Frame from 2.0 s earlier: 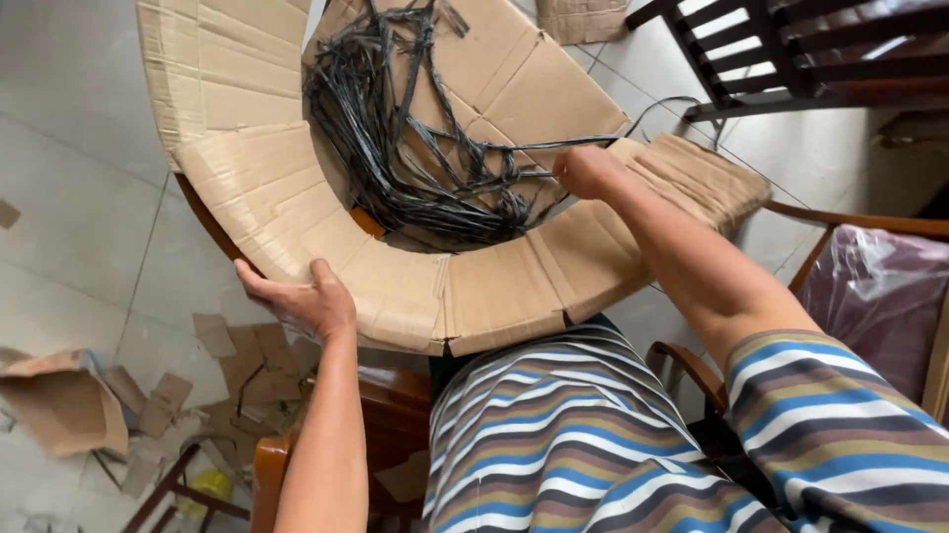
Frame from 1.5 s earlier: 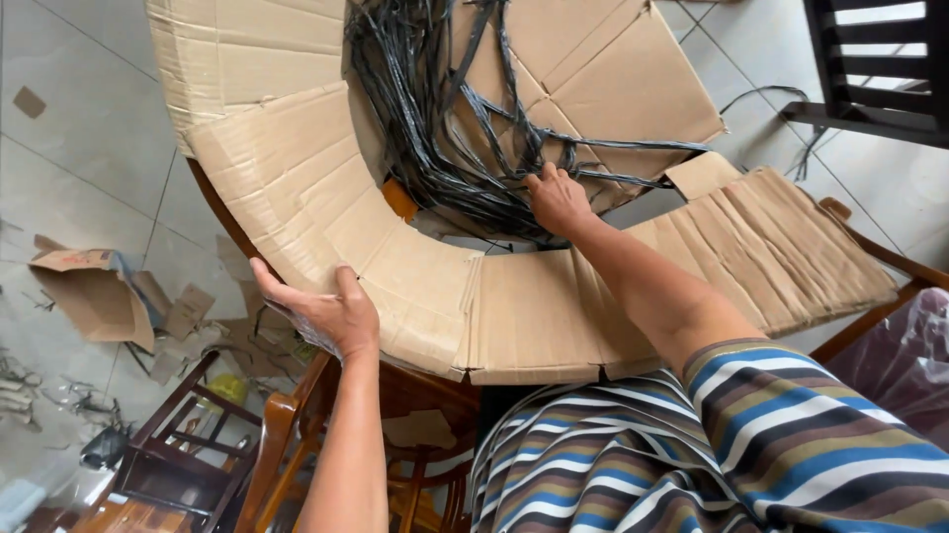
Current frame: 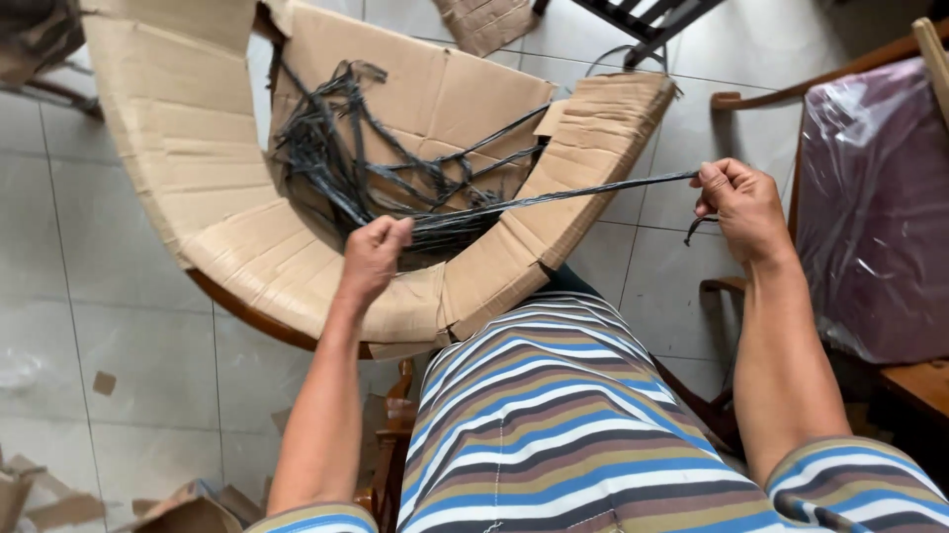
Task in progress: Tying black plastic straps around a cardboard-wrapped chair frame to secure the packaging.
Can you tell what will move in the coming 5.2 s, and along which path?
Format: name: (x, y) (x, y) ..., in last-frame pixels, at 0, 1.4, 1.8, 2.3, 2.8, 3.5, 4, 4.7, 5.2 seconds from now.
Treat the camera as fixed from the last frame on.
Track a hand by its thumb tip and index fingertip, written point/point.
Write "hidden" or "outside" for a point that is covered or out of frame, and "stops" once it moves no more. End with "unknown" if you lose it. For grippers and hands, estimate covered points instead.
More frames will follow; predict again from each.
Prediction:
black plastic strap: (571, 194) (543, 251) (630, 294) (745, 273) (644, 203) (532, 126) (672, 128) (616, 93) (656, 106)
left hand: (411, 220)/(407, 246) (526, 213)/(549, 221) (503, 208)/(524, 220) (536, 193)/(534, 197) (550, 152)/(547, 158) (525, 114)/(528, 116) (603, 84)/(607, 91) (662, 116)/(662, 122) (680, 102)/(668, 123)
right hand: (702, 166)/(697, 185) (566, 260)/(550, 245) (709, 267)/(696, 271) (809, 241)/(797, 248) (608, 188)/(604, 197) (611, 175)/(613, 188) (692, 135)/(682, 155) (677, 85)/(667, 99) (671, 98)/(664, 94)

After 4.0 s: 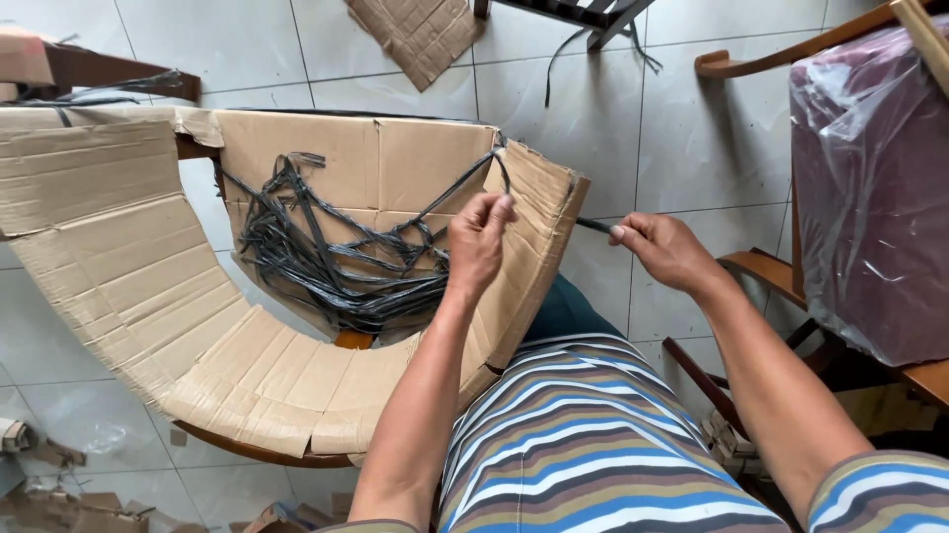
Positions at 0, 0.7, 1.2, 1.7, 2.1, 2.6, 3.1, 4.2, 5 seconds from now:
black plastic strap: (590, 225) (509, 226) (553, 233) (561, 226) (545, 223) (544, 214) (544, 214) (538, 229) (553, 220)
left hand: (506, 195)/(513, 198) (569, 230)/(572, 231) (576, 229)/(571, 246) (545, 206)/(556, 221) (554, 211)/(550, 235) (551, 202)/(552, 226) (542, 183)/(544, 204) (530, 232)/(533, 225) (548, 220)/(548, 218)
right hand: (615, 227)/(611, 244) (562, 226)/(559, 233) (567, 223)/(561, 217) (588, 210)/(584, 215) (579, 232)/(572, 207) (560, 226)/(555, 212) (554, 235)/(553, 217) (553, 231)/(551, 236) (555, 244)/(569, 258)

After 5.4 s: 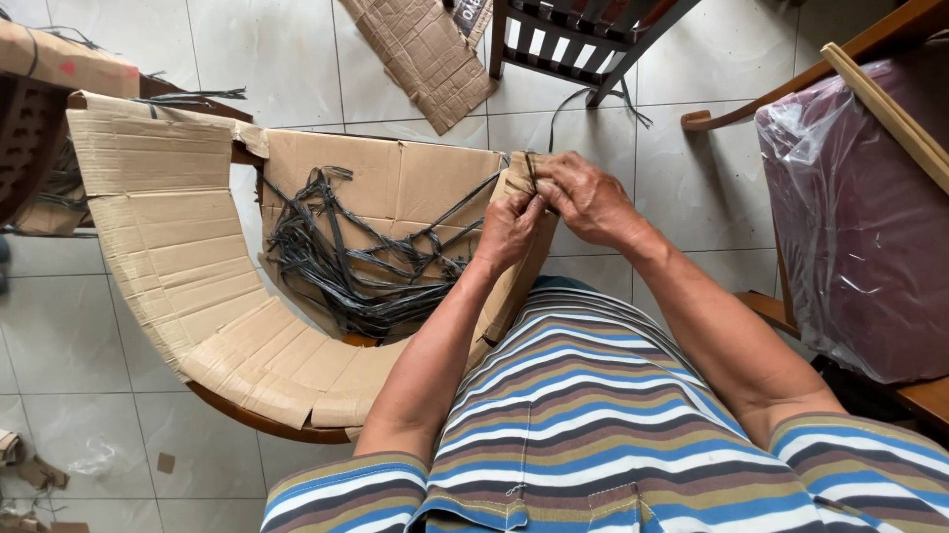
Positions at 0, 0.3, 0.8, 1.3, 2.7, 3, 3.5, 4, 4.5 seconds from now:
black plastic strap: (531, 178) (546, 200) (554, 204) (540, 196) (535, 212) (541, 205) (548, 210) (552, 209) (568, 209)
left hand: (544, 199)/(547, 213) (540, 191)/(540, 213) (543, 191)/(538, 209) (538, 186)/(532, 203) (540, 227)/(528, 211) (541, 212)/(533, 211) (536, 211)/(526, 217) (528, 213)/(525, 229) (560, 208)/(560, 196)
right hand: (537, 188)/(532, 182) (557, 191)/(559, 196) (584, 187)/(590, 195) (543, 213)/(538, 175) (543, 207)/(554, 213) (555, 206)/(558, 200) (572, 210)/(576, 212) (597, 203)/(600, 215) (596, 201)/(601, 218)

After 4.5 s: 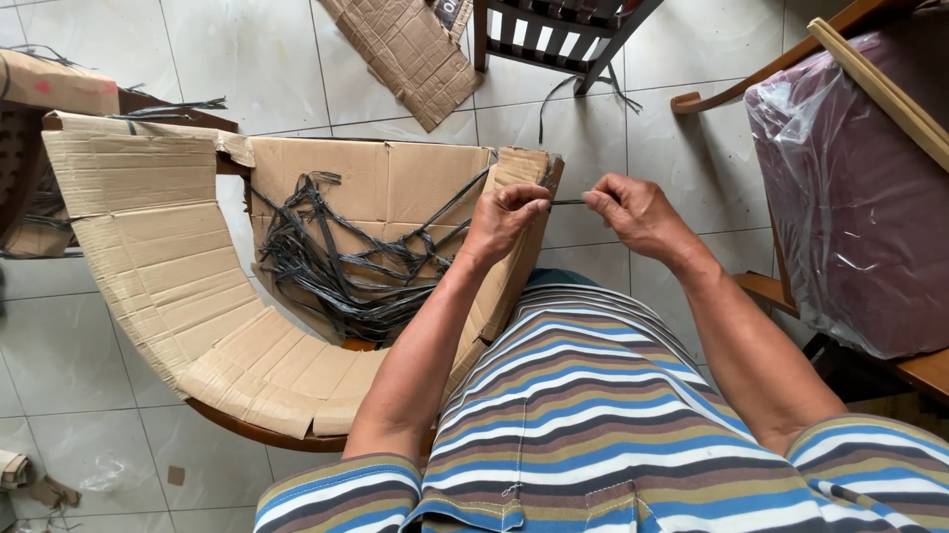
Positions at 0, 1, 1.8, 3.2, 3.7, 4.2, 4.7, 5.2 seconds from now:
black plastic strap: (558, 203) (542, 194) (533, 190) (532, 193) (537, 201) (527, 201) stops
left hand: (549, 202)/(549, 190) (543, 187)/(542, 186) (535, 202)/(519, 162) (537, 201)/(532, 202) (519, 210)/(517, 211) (417, 283)/(420, 280) (382, 324)/(388, 326) (375, 324)/(380, 316)
right hand: (585, 193)/(591, 210) (549, 189)/(548, 196) (546, 191)/(537, 185) (543, 191)/(543, 192) (557, 187)/(559, 195) (556, 209)/(564, 203) (521, 218)/(547, 204) (524, 221)/(550, 216)

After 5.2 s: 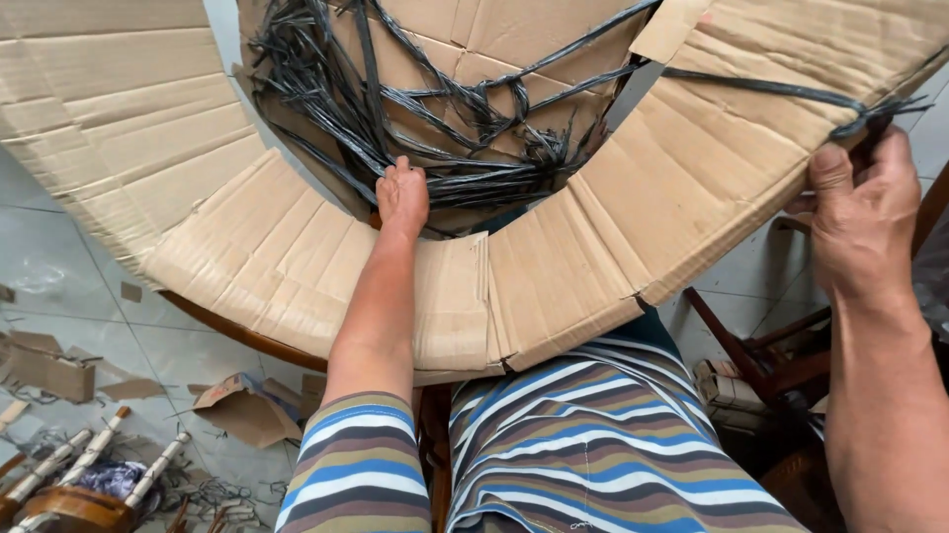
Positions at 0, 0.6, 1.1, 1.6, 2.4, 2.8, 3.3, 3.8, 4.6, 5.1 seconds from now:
black plastic strap: hidden (457, 199) (577, 289) (685, 293) (732, 354) (707, 362) (668, 342) (788, 386) hidden hidden
left hand: (409, 193)/(417, 183) (447, 204)/(447, 208) (484, 288)/(482, 287) (452, 280)/(439, 304) (625, 349)/(652, 304) (687, 367)/(689, 360) (604, 251)/(613, 255) (556, 212)/(560, 201) (575, 175)/(573, 186) (563, 169)/(567, 187)
right hand: (821, 144)/(837, 137) (805, 205)/(880, 159) (672, 294)/(659, 321) outside/(932, 320) (890, 389)/(849, 420) (779, 360)/(722, 352) (717, 387)/(697, 384) (882, 358)/(864, 356) (623, 231)/(620, 234) (616, 251)/(615, 246)

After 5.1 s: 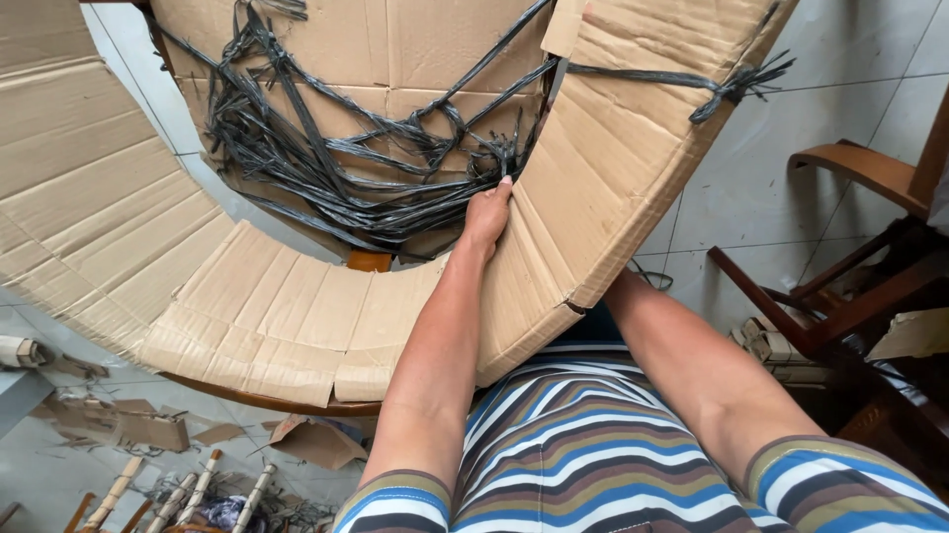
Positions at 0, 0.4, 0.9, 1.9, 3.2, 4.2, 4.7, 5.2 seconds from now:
black plastic strap: hidden (498, 182) (578, 306) (556, 287) (538, 313) (593, 334) (583, 329) (590, 340)
left hand: (508, 180)/(519, 194) (494, 175)/(502, 181) (521, 243)/(524, 244) (553, 277)/(560, 272) (559, 301)/(571, 287) (409, 256)/(434, 252) (357, 244)/(383, 232) (390, 262)/(416, 252)
right hand: (581, 247)/(582, 241) (563, 257)/(565, 242) (586, 310)/(579, 311) (568, 334)/(575, 335) (544, 310)/(551, 309) (619, 339)/(612, 348) (596, 330)/(591, 337) (611, 335)/(601, 343)

